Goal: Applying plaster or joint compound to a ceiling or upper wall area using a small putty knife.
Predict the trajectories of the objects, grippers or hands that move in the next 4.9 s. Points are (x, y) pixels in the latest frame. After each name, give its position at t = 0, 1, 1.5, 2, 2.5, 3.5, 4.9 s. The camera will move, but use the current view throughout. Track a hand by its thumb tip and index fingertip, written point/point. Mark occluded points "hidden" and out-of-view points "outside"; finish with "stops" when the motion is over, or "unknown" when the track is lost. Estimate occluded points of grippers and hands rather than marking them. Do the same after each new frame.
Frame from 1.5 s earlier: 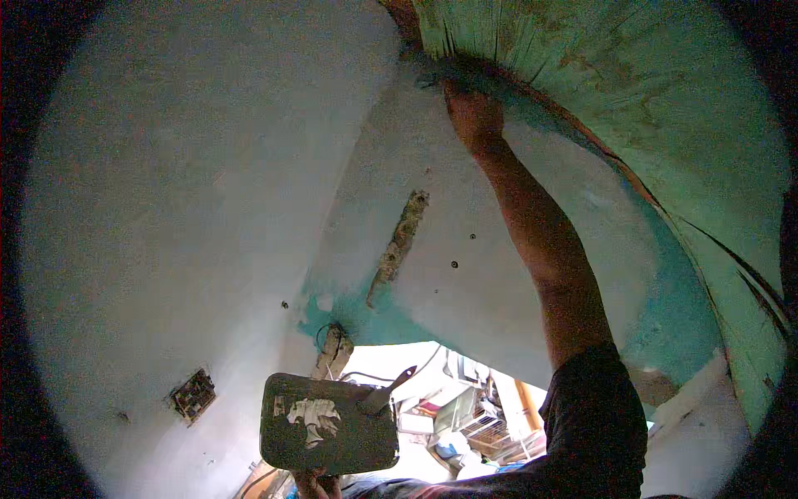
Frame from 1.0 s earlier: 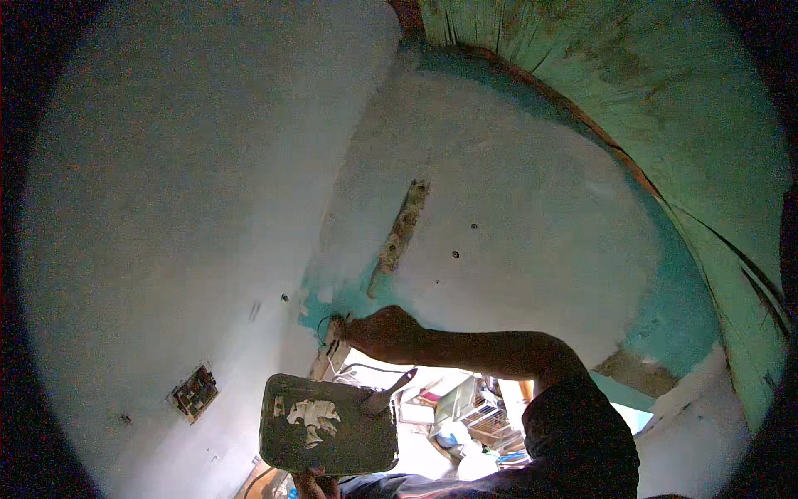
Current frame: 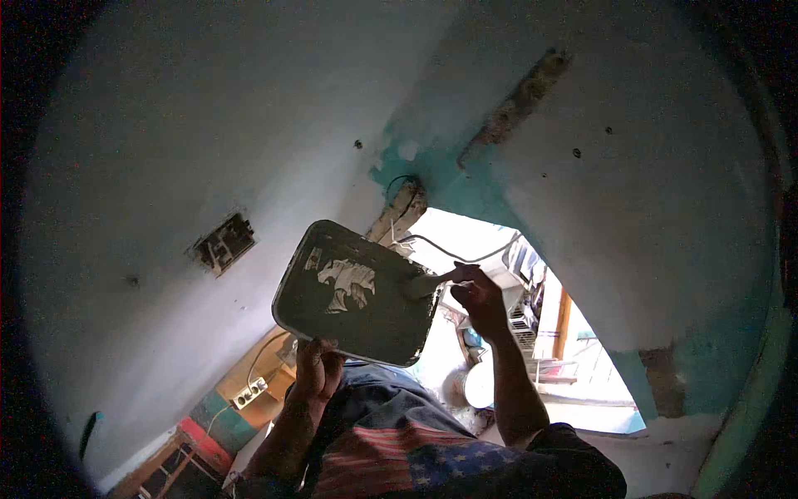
small putty knife: (438, 281) (393, 302) (397, 302) (427, 283) (421, 275) (416, 274) (413, 267)
left hand: (328, 340)/(326, 314) (327, 324)/(326, 307) (332, 327)/(331, 309) (317, 328)/(327, 317) (324, 332)/(328, 321) (319, 331)/(325, 317) (314, 320)/(325, 308)
right hand: (452, 289)/(453, 271) (397, 310)/(399, 301) (406, 308)/(408, 299) (449, 266)/(461, 264) outside outside outside

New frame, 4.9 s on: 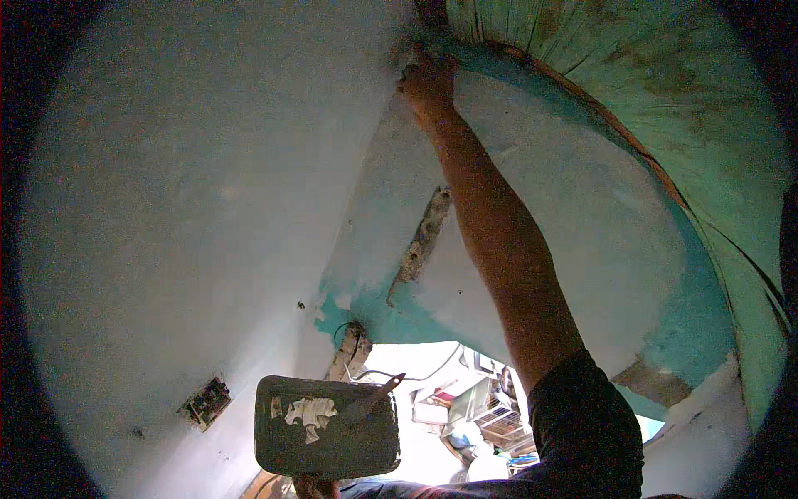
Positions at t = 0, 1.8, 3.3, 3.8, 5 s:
dark rectangular plaster tray: (327, 427) (313, 439) (331, 425) (358, 421) (351, 445)
small putty knife: (373, 398) (371, 415) (400, 398) (420, 390) (454, 60)
left hand: (301, 464)/(307, 452) (299, 482)/(303, 468) (313, 479)/(318, 473) (347, 473)/(338, 456) (314, 486)/(320, 473)
right hand: (431, 66)/(420, 55) (378, 420)/(381, 414) (402, 403)/(407, 393) (432, 380)/(428, 386) (454, 69)/(459, 63)

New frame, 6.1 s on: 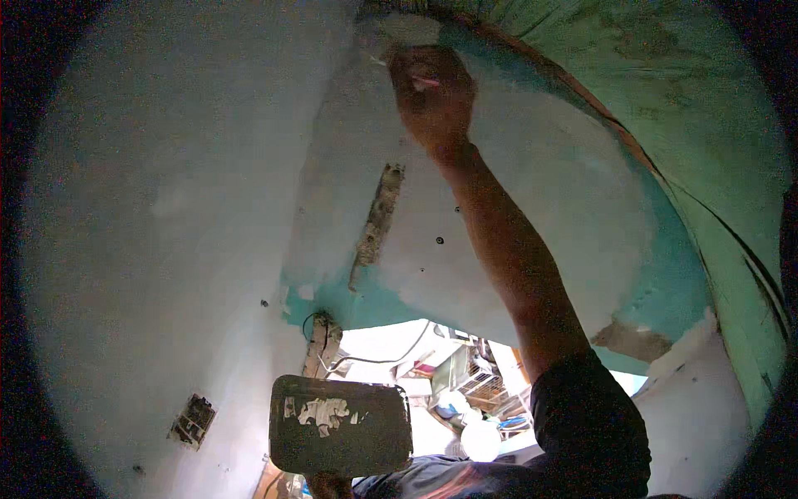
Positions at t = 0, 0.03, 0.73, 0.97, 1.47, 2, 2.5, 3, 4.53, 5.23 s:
dark rectangular plaster tray: (340, 425) (341, 425) (331, 424) (330, 427) (331, 429) (337, 430) (330, 434) (333, 429) (316, 433) (324, 436)
small putty knife: (397, 60) (395, 57) (380, 37) (375, 67) (379, 61) (364, 81) (319, 186) (350, 156) (300, 244) (312, 224)
left hand: (320, 462)/(319, 449) (320, 461)/(318, 449) (318, 469)/(315, 457) (312, 466)/(311, 456) (308, 467)/(310, 456) (314, 468)/(315, 466) (311, 468)/(308, 458) (310, 466)/(310, 457) (295, 473)/(297, 462) (327, 480)/(312, 468)
right hand: (407, 67)/(414, 62) (395, 64)/(402, 57) (382, 62)/(372, 41) (379, 101)/(365, 81) (384, 108)/(367, 86) (378, 130)/(363, 106) (333, 215)/(322, 205) (353, 188)/(358, 174) (309, 278)/(301, 266) (307, 248)/(315, 236)

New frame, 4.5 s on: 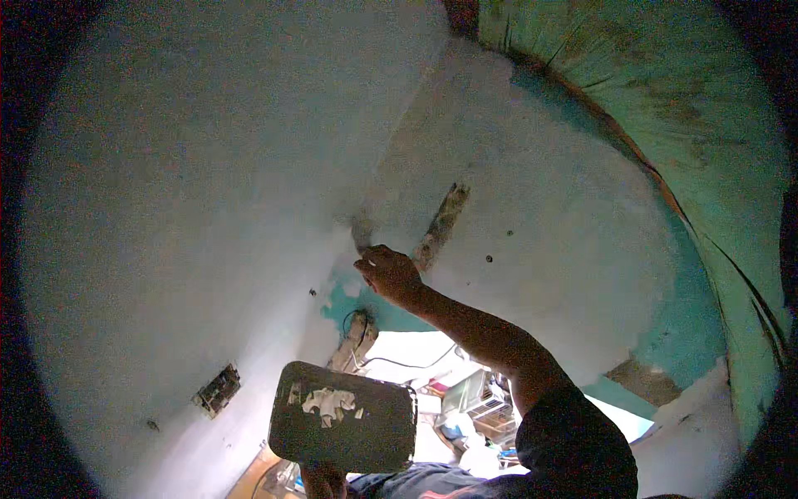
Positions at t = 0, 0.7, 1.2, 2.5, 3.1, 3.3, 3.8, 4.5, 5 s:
small putty knife: (364, 242) (379, 226) (427, 182) (408, 207) (420, 186) (461, 133) (366, 275) (410, 241) (464, 172)
left hand: (311, 453)/(315, 443) (340, 466)/(327, 452) (327, 467)/(317, 448) (333, 463)/(328, 447) (344, 474)/(329, 457) (338, 469)/(325, 448) (336, 472)/(319, 450) (335, 472)/(322, 452) (332, 461)/(318, 443)
right hand: (368, 274)/(362, 262) (370, 247)/(379, 238) (433, 200)/(425, 190) (400, 237)/(399, 226) (421, 189)/(423, 181) (458, 148)/(456, 138) (369, 288)/(364, 278) (413, 272)/(404, 260) (467, 190)/(462, 180)

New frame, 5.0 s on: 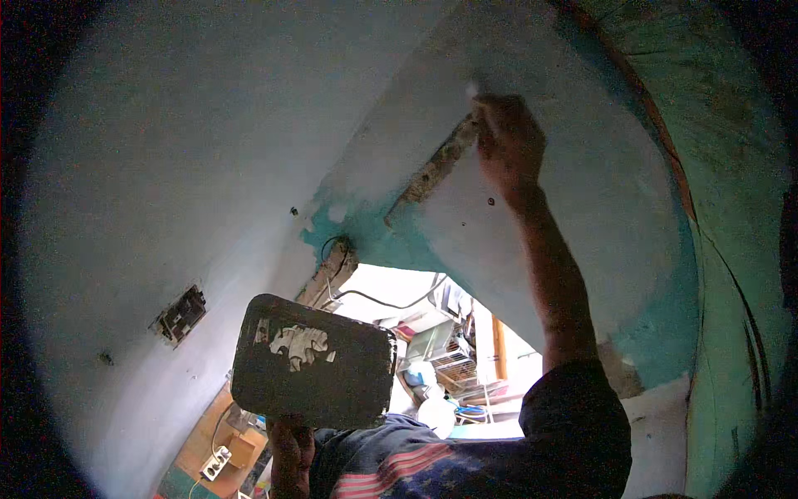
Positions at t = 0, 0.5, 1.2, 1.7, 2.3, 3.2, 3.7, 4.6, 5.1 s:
small putty knife: (476, 96) (360, 219) (407, 171) (412, 136) (365, 187) (363, 162) (529, 29) (513, 39) (338, 193)
right hand: (476, 116)/(473, 104) (359, 242)/(353, 233) (405, 201)/(396, 190) (416, 152)/(413, 143) (361, 212)/(356, 203) (357, 193)/(351, 185) (527, 43)/(522, 24) (515, 54)/(507, 39) (337, 212)/(333, 204)

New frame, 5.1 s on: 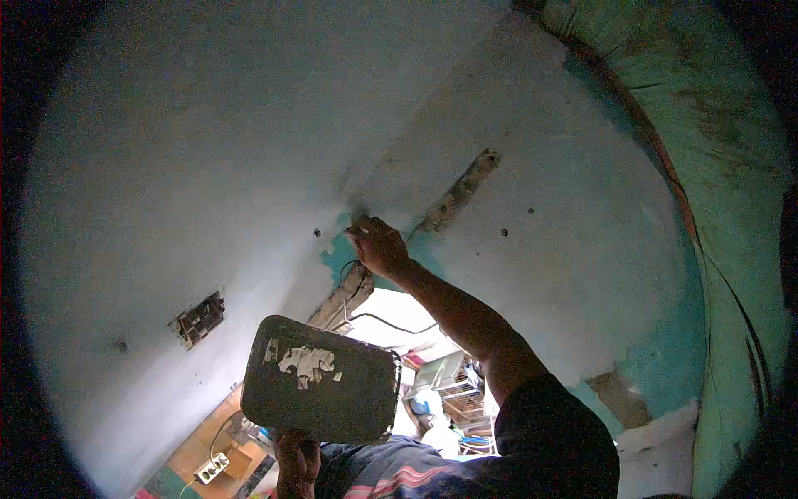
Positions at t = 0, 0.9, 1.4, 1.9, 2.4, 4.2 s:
dark rectangular plaster tray: (320, 380) (312, 382) (304, 384) (312, 364) (313, 367) (298, 356)
small putty knife: (359, 218) (370, 225) (395, 320) (372, 359) (335, 375) (345, 345)
left hand: (292, 430)/(289, 408) (307, 438)/(298, 415) (288, 429)/(284, 410) (281, 398)/(288, 386) (277, 396)/(287, 387) (273, 386)/(277, 370)
right hand: (357, 237)/(354, 228) (372, 229)/(366, 220) (413, 323)/(410, 316) (381, 367)/(381, 362) (325, 385)/(328, 378) (365, 344)/(364, 344)

